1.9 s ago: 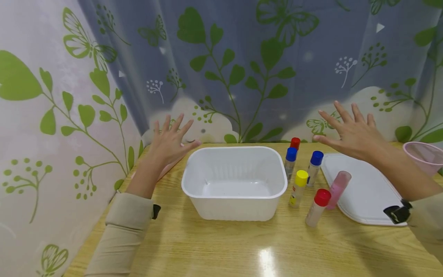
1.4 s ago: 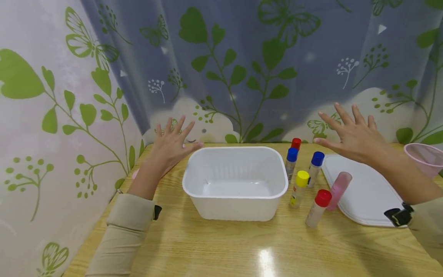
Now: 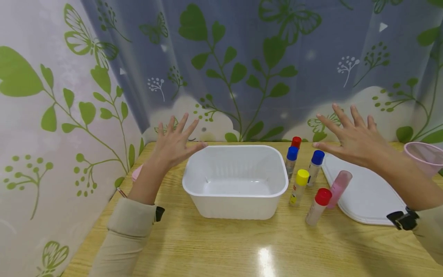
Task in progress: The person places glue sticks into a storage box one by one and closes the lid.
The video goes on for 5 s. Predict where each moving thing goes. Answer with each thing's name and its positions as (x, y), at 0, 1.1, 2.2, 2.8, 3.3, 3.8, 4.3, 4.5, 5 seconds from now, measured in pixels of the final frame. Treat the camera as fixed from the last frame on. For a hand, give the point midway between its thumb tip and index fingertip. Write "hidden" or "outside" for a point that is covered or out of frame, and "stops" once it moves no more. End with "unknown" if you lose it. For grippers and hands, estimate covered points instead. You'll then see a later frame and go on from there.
red-capped glue stick: (318, 207) (318, 207) (318, 207) (317, 207) (317, 197) (312, 177) (288, 160) (274, 156) (244, 156)
left hand: (203, 132) (204, 149) (189, 160) (191, 162) unknown
right hand: (313, 130) (307, 159) (315, 190) (317, 191) (319, 181) (313, 158) (289, 140) (274, 136) (240, 136)

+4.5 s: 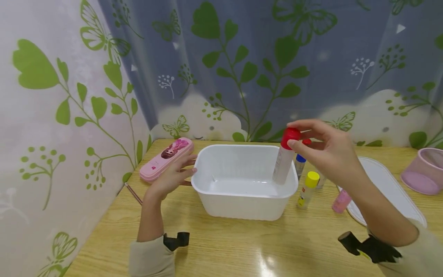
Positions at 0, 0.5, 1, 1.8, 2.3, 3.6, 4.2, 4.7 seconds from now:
red-capped glue stick: (286, 156) (255, 155) (235, 156) (219, 166) (216, 176) (213, 189) stops
right hand: (286, 136) (252, 135) (232, 139) (216, 151) (213, 163) (210, 178) (209, 178) (242, 159)

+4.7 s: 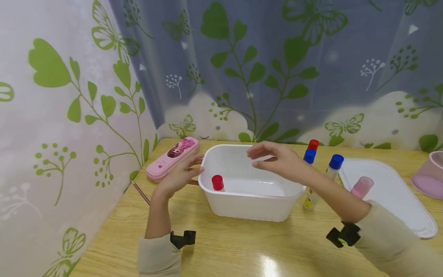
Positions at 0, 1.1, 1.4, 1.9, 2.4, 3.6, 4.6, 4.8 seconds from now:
yellow-capped glue stick: (311, 198) (317, 190) (317, 191) (325, 176) (330, 151) (261, 164) (251, 181) (250, 184)
right hand: (249, 159) (315, 176) (315, 176) (324, 161) (330, 133) (260, 147) (249, 171) (249, 175)

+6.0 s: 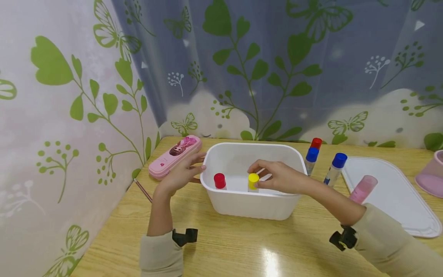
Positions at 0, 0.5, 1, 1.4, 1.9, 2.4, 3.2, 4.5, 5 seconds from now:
pink glue stick: (362, 192) (362, 192) (362, 192) (362, 192) (363, 195) (361, 190) (349, 159) (289, 168) (283, 177)
right hand: (251, 177) (280, 162) (351, 161) (366, 175) (360, 180) (359, 174) (350, 142) (288, 153) (279, 166)

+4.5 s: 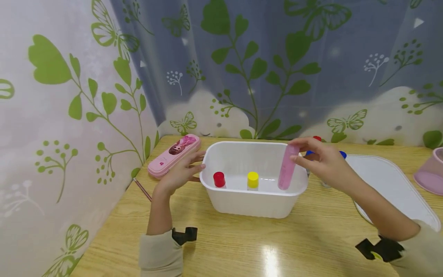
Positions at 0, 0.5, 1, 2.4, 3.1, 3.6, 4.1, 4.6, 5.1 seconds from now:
pink glue stick: (288, 166) (282, 176) (278, 182) (280, 184) stops
blue-capped glue stick: (334, 168) (334, 168) (334, 168) (334, 168) (334, 168) (334, 168) (337, 168) (338, 163) (345, 145)
right hand: (287, 152) (279, 164) (275, 172) (277, 174) (292, 157) (335, 148) (330, 153) (334, 147) (339, 127)

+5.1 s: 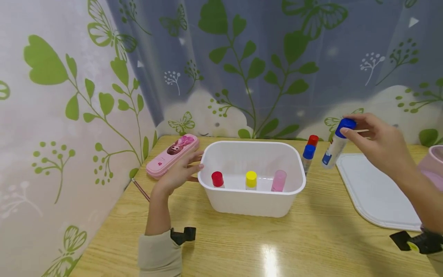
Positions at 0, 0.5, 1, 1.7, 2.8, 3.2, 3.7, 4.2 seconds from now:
blue-capped glue stick: (338, 143) (322, 132) (289, 133) (247, 139) (221, 160) (221, 162) (220, 169) (221, 170)
right hand: (336, 126) (321, 112) (288, 113) (246, 122) (219, 145) (219, 150) (218, 158) (217, 160)

